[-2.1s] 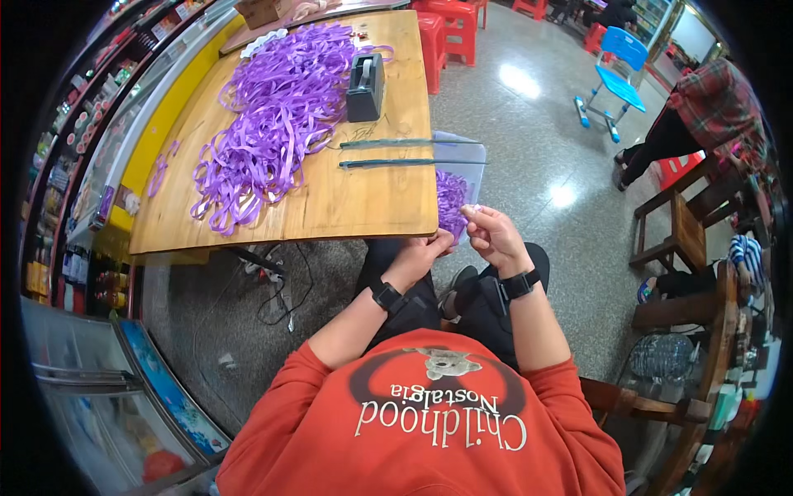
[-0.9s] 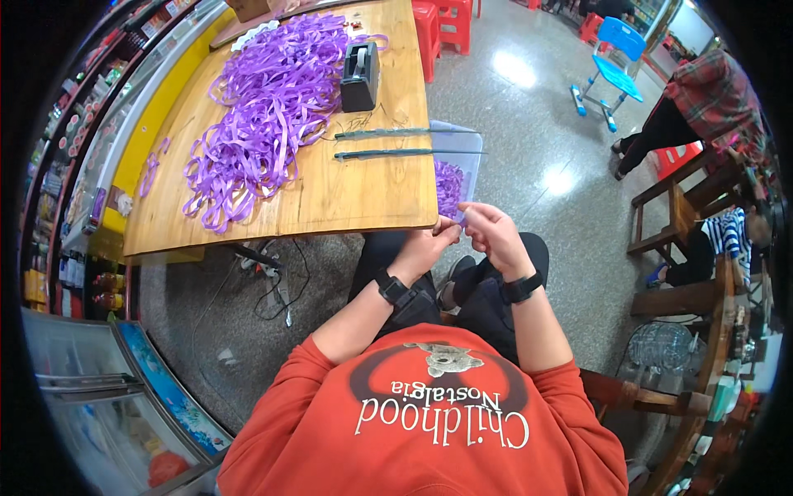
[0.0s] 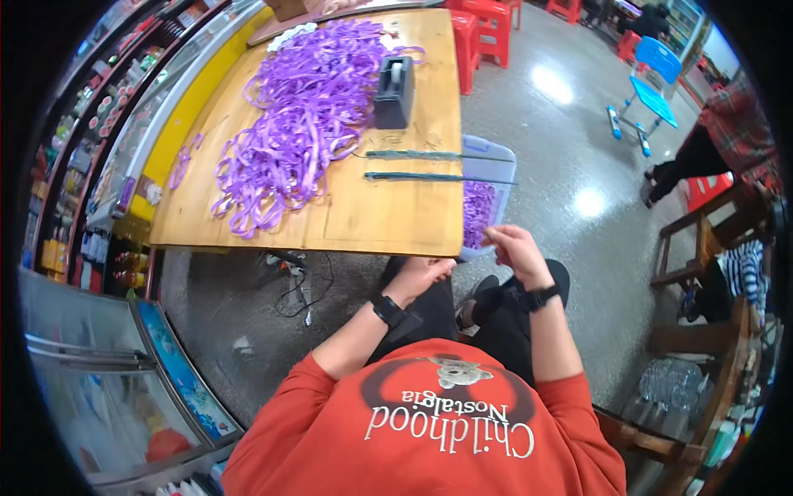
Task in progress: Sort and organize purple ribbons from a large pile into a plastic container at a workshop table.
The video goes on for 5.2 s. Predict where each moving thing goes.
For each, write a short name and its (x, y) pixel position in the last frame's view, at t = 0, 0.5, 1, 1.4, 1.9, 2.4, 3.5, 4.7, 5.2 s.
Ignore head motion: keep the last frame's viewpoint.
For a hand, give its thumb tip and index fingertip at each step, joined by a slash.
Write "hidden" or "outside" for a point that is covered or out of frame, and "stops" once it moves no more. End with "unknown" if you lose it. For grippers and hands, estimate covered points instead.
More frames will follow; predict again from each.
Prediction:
long purple ribbon: hidden hidden (316, 177) (393, 121) (451, 293) (516, 242) (478, 210) (465, 233) (477, 238)
left hand: (452, 261)/(454, 265) (443, 259)/(441, 270) (419, 261)/(423, 262) (411, 262)/(416, 264) (444, 277)/(453, 269) (488, 249)/(490, 259) (467, 248)/(473, 253) (456, 284)/(456, 285) (461, 317)/(461, 312)
right hand: (491, 229)/(485, 237) (349, 198)/(352, 187) (323, 172)/(343, 169) outside/(436, 9) (459, 317)/(464, 312) (534, 227)/(536, 237) (476, 209)/(464, 212) (450, 299)/(443, 310) (471, 277)/(464, 283)

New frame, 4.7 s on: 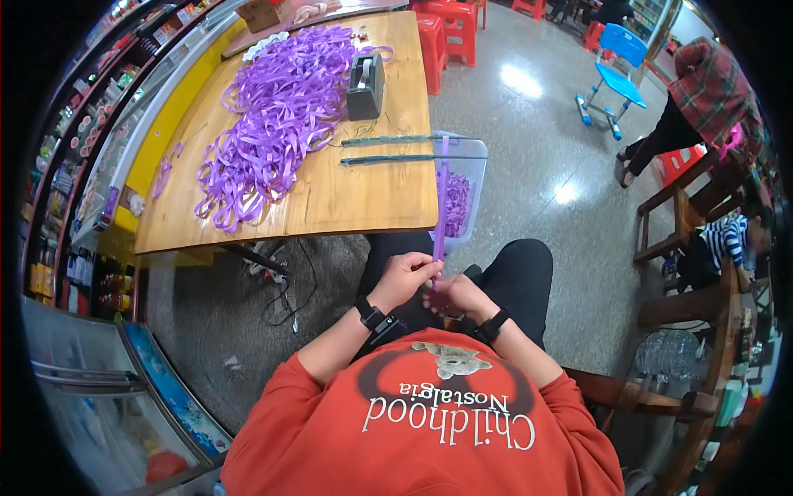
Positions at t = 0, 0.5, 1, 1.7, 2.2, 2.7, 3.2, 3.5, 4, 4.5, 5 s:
long purple ribbon: (441, 217) (453, 220) (451, 221) (449, 216) (449, 215) (447, 215) (448, 205) (448, 200) (451, 214) (452, 221) (455, 220)
left hand: (437, 266)/(438, 268) (446, 299)/(445, 293) (445, 300)/(442, 298) (437, 272)/(434, 272) (444, 282)/(443, 278) (452, 242)/(441, 250) (448, 244)/(436, 256) (450, 246)/(441, 253) (451, 295)/(447, 293) (448, 321)/(452, 314) (449, 325)/(461, 315)
right hand: (433, 284)/(427, 296) (451, 260)/(446, 266) (456, 248)/(452, 257) (443, 281)/(442, 278) (439, 289)/(437, 285) (445, 281)/(441, 288) (460, 240)/(459, 242) (446, 190)/(449, 186) (451, 174)/(448, 174) (452, 176)/(449, 178) (457, 173)/(458, 166)

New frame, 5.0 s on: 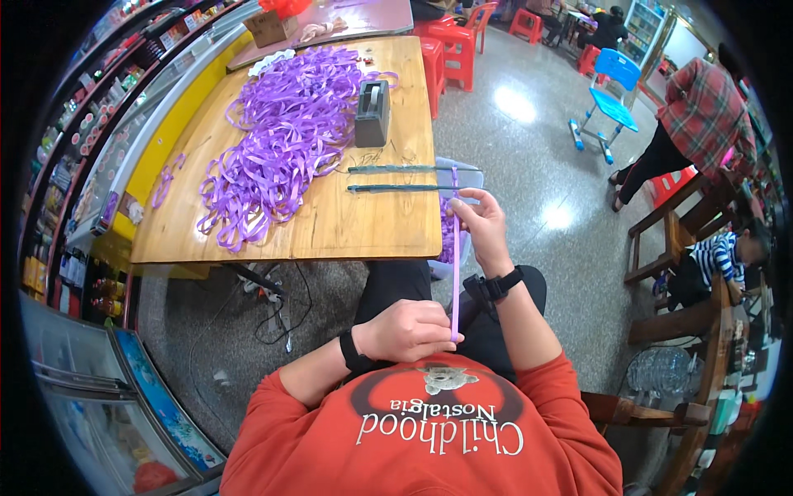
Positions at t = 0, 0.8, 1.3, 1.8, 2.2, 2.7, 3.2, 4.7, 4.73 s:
long purple ribbon: (456, 248) (470, 224) (455, 152) (452, 169) (458, 203) (455, 213) (454, 209) (463, 156) (463, 158)
left hand: (450, 349)/(461, 339) (448, 307)/(458, 259) (424, 303)/(432, 287) (423, 293)/(429, 282) (428, 245)/(424, 227) (455, 249)/(448, 259) (452, 258)/(459, 271) (453, 274)/(460, 266) (455, 276)/(463, 269)
right hand: (457, 202)/(459, 195) (475, 220)/(462, 206) (460, 123)/(454, 116) (450, 150)/(449, 150) (450, 216)/(454, 225) (462, 243)/(463, 241) (460, 242)/(446, 230) (464, 135)/(460, 144) (464, 141)/(460, 147)

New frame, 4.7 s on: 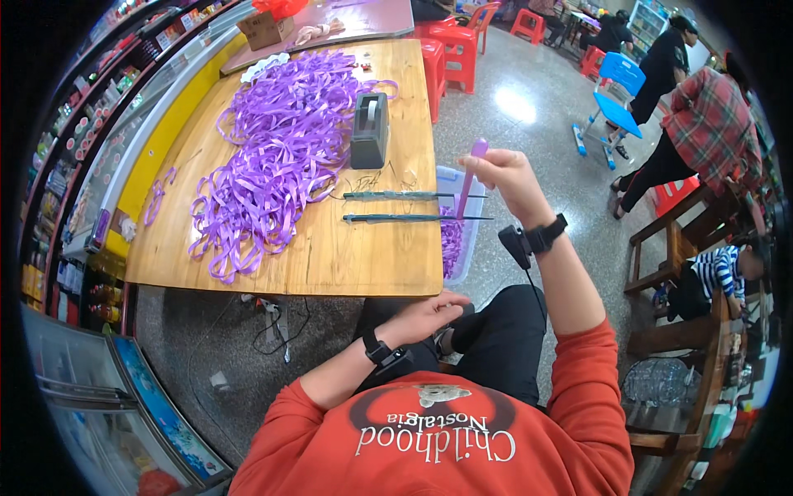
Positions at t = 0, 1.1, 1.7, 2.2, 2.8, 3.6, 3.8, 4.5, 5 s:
long purple ribbon: (467, 184) (457, 246) (456, 246) (456, 243) (458, 240) (455, 191) (459, 197) (455, 209) (446, 209)
left hand: (456, 305)/(464, 296) (452, 279)/(462, 284) (453, 286)/(462, 286) (449, 286)/(460, 289) (450, 288)/(459, 296) (426, 282)/(434, 278) (419, 252)/(427, 244) (452, 229)/(453, 223) (407, 219)/(425, 210)
right hand: (469, 166)/(465, 171) (462, 292)/(467, 291) (456, 300)/(457, 304) (456, 301)/(457, 307) (470, 281)/(464, 276) (455, 172)/(462, 171) (455, 180)/(462, 184) (452, 125)/(454, 133) (373, 119)/(378, 126)

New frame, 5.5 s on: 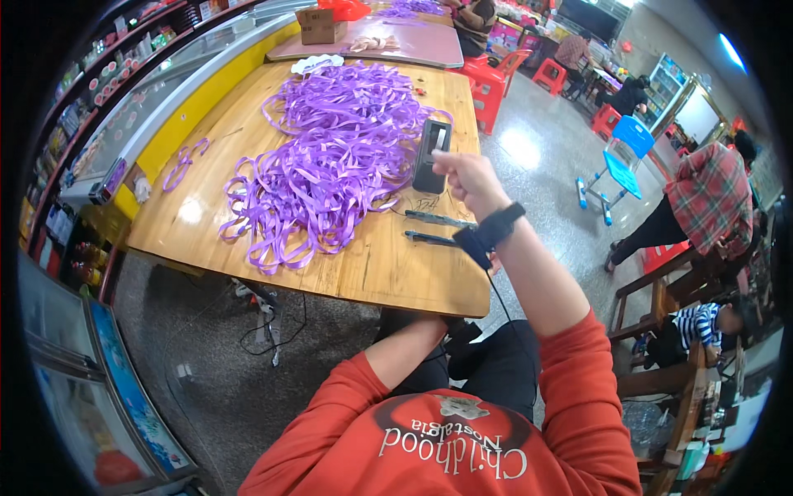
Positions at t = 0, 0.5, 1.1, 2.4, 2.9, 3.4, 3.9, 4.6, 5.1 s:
piece of clear tape: (436, 150) (436, 173) (517, 216) hidden hidden hidden hidden hidden hidden
left hand: (459, 241)/(477, 239) (464, 246)/(481, 246) (489, 261)/(492, 261) (499, 265)/(494, 259) (496, 264)/(492, 255) (493, 265)/(490, 259) (493, 263)/(493, 255) (483, 260)/(483, 250) (485, 259)/(487, 250)
right hand: (436, 154)/(440, 166) (434, 176)/(438, 191) (521, 213)/(524, 222) (503, 240)/(514, 239) (500, 244)/(510, 231) (508, 242)/(512, 228) (520, 240)/(513, 237) (508, 243)/(493, 243) (502, 250)/(498, 247)

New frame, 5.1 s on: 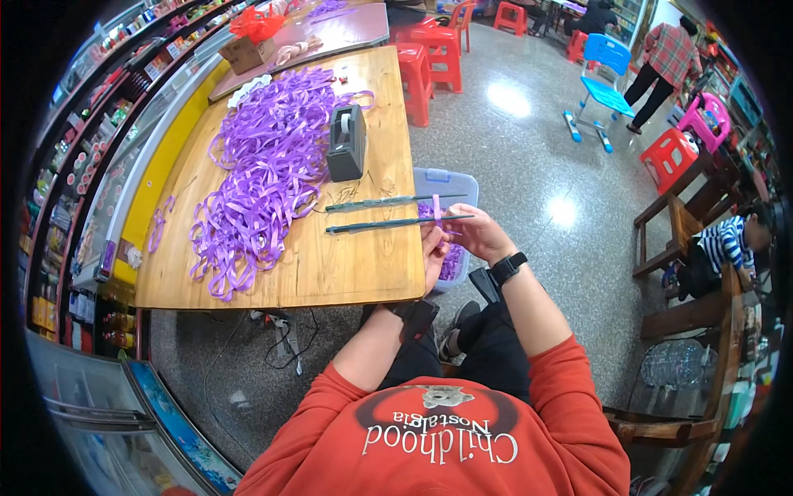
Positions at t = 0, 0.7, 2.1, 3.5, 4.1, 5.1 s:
left hand: (434, 229)/(435, 218) (439, 231)/(435, 220) (446, 233)/(440, 225) (449, 234)/(444, 229) (443, 230)/(440, 221) (440, 229)/(434, 222)
right hand: (455, 213)/(449, 212) (439, 211)/(425, 211) (438, 208)/(432, 203) (434, 188)/(434, 187) (453, 206)/(454, 199) (438, 198)/(435, 207)

